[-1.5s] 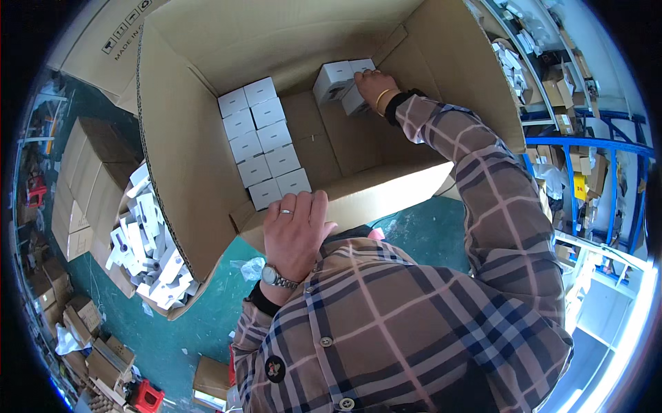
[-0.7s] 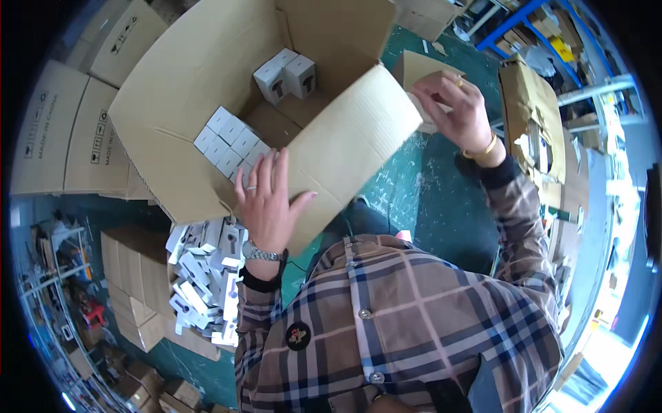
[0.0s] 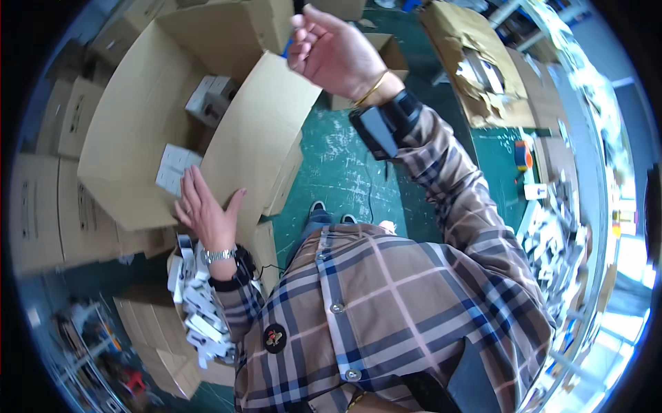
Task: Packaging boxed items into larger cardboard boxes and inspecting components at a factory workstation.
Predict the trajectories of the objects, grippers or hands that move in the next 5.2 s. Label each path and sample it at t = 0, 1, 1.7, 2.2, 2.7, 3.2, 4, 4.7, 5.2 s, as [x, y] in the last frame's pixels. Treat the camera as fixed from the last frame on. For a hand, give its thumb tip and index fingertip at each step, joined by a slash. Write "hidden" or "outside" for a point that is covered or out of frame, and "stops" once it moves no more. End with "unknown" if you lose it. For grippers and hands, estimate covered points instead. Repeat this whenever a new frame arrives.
white product box with purple picture: hidden [540, 196] [540, 196] [540, 196] [543, 191] [569, 210] [548, 287] [487, 329] [496, 320]
right hand: [312, 10]/[298, 27] [421, 262]/[421, 259] [409, 291]/[410, 293] [502, 210]/[494, 210] [518, 192]/[515, 194] [531, 235]/[532, 232] [513, 290]/[517, 288] [448, 345]/[448, 344] [465, 337]/[467, 333]

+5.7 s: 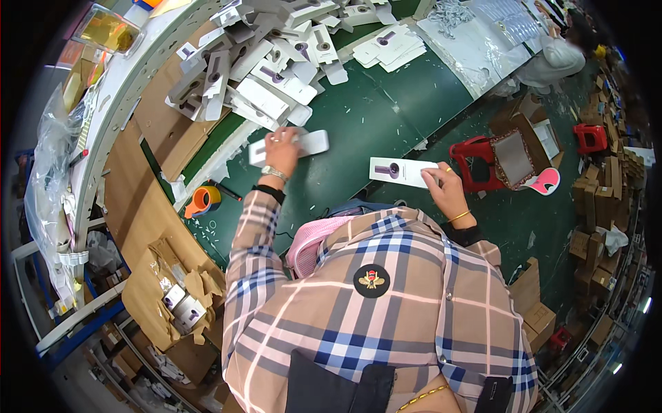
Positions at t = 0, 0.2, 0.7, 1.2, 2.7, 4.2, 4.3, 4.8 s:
white product box with purple picture: [403, 172] [390, 169] [422, 175] [476, 220] [499, 84] [407, 32] stops
white product box with purple picture: [288, 147] [344, 151] [414, 154] [474, 210] [498, 76] [392, 15] stops
white product box with purple picture: [254, 108] [254, 108] [254, 108] [256, 107] [432, 29] [472, 43] [472, 43] [461, 54]
clear plastic tray with device: hidden hidden hidden hidden [527, 27] [495, 30] [494, 33] [475, 58]
left hand: [296, 150]/[296, 148] [351, 166]/[351, 162] [292, 97]/[268, 92] [270, 109]/[264, 123] [445, 58]/[416, 43] [479, 61]/[461, 46] [476, 60]/[458, 44] [465, 73]/[446, 59]
right hand: [429, 174]/[426, 171] [406, 164]/[409, 159] [448, 177]/[455, 184] [490, 227]/[493, 239] [521, 87]/[521, 80] [486, 40]/[491, 34] [495, 44]/[502, 34] [483, 56]/[475, 38]

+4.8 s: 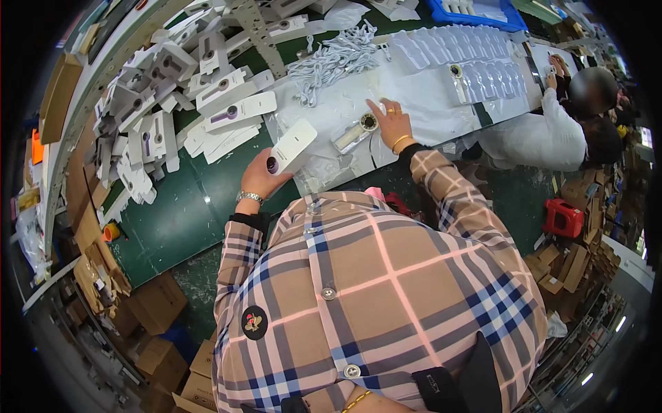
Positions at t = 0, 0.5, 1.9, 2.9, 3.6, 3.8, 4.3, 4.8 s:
white product box with purple picture: [291, 148] [283, 160] [300, 164] [302, 157] [299, 161] stops
clear plastic tray with device: [355, 133] [327, 145] [333, 136] [335, 142] [337, 143] [341, 139] [334, 140] [334, 135]
coiled white cable: hidden hidden [309, 98] hidden [350, 135] [356, 128] [331, 137] hidden
left hand: [290, 174]/[274, 150] [285, 186]/[270, 162] [320, 168]/[321, 141] [319, 165]/[324, 140] [319, 163]/[322, 143] [317, 164]/[319, 145] [319, 163]/[320, 142] [315, 163]/[307, 141]
right hand: [383, 127]/[376, 100] [346, 153]/[333, 127] [327, 102]/[318, 97] [458, 34]/[459, 24] [349, 139]/[353, 130] [354, 132]/[357, 124] [336, 141]/[332, 137] [348, 124]/[348, 121]

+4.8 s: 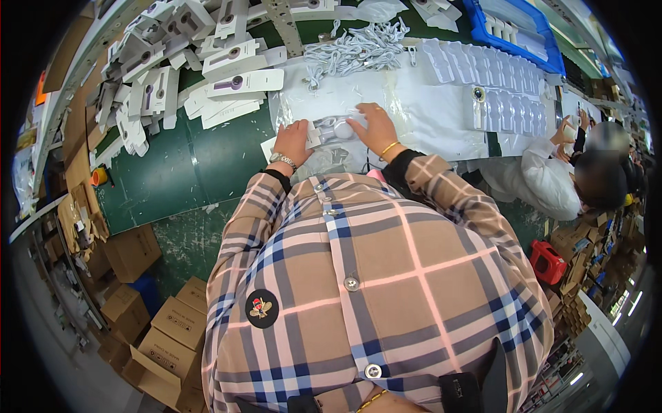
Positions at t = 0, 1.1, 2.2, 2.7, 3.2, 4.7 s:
white product box with purple picture: [243, 83] [241, 85] [317, 135] [308, 132] [300, 137] [285, 149]
white product box with purple picture: [291, 141] [189, 168] stops
clear plastic tray with device: [479, 107] [479, 107] [484, 110] [417, 117] [348, 131] [315, 134]
left hand: [310, 150]/[307, 126] [215, 184]/[194, 187] [312, 162]/[298, 140] [302, 159]/[288, 133] [292, 163]/[282, 135] [295, 162]/[293, 130]
right hand: [353, 120]/[353, 117] [276, 82]/[274, 81] [467, 121]/[473, 123] [415, 112]/[415, 101] [366, 134]/[351, 111] [314, 93]/[307, 83]

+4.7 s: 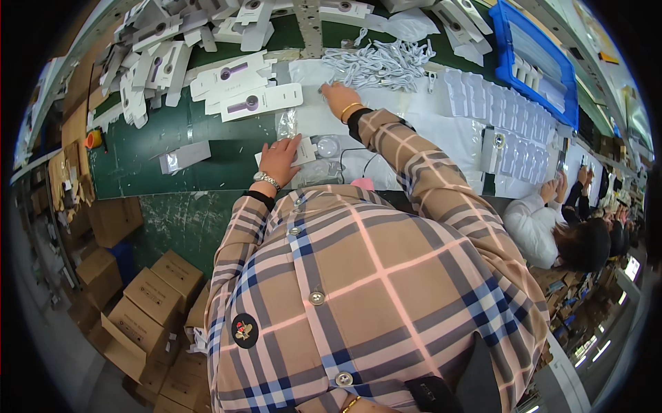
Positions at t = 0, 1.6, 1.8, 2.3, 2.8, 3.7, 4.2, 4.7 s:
white product box with purple picture: [290, 155] [279, 150] [278, 150] [277, 153] [278, 153] [218, 163] [213, 169] [213, 169]
white product box with purple picture: [260, 102] [260, 102] [260, 102] [260, 102] [260, 102] [260, 102] [271, 101] [334, 127]
clear plastic tray with device: [326, 147] [304, 156] [305, 156] [303, 154] [305, 152] hidden hidden hidden
coiled white cable: [328, 83] [314, 134] [315, 134] [310, 135] hidden hidden hidden hidden
left hand: [296, 169]/[300, 136] [301, 157]/[311, 138] [299, 157]/[310, 137] [299, 159]/[306, 128] [302, 160]/[308, 125] [234, 167]/[205, 160] [245, 187]/[231, 184] [315, 148]/[311, 121]
right hand: [327, 101]/[322, 89] [323, 138]/[322, 134] [323, 142]/[319, 138] [317, 138]/[317, 136] [312, 137]/[317, 135] [286, 116]/[288, 99] [307, 103]/[309, 99] [369, 122]/[363, 124]

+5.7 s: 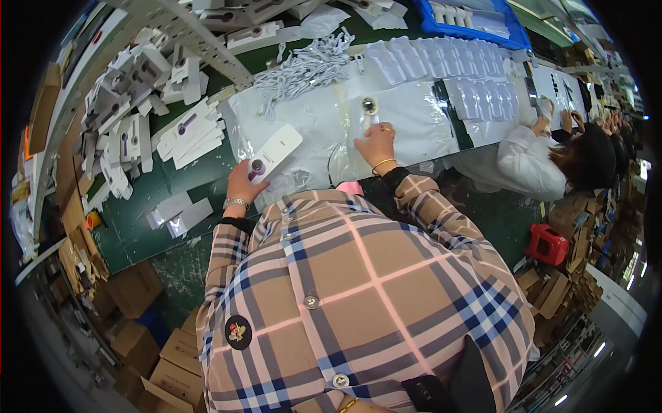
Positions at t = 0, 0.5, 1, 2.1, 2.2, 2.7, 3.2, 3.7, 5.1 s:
white product box with purple picture: [272, 154] [265, 165] [275, 167] [257, 178] [255, 178] [251, 178] [253, 176] [248, 147] [219, 255]
clear plastic tray with device: [368, 117] [320, 142] [291, 152] [268, 158] [265, 158] [266, 157] [261, 164] hidden hidden
coiled white cable: hidden hidden hidden [271, 121] [278, 142] [289, 142] hidden hidden hidden
left hand: [266, 183]/[249, 161] [259, 195]/[244, 172] [266, 195]/[254, 168] [265, 193]/[254, 161] [268, 189]/[262, 156] [270, 182]/[271, 155] [272, 178]/[265, 152] [263, 165]/[233, 147] [187, 244]/[183, 233]
right hand: [361, 139]/[370, 132] [341, 127]/[321, 119] [306, 160]/[290, 137] [274, 124]/[273, 119] [278, 140]/[279, 136] [291, 142]/[294, 138] [281, 154]/[277, 149] [248, 132]/[245, 118] [179, 237]/[184, 230]

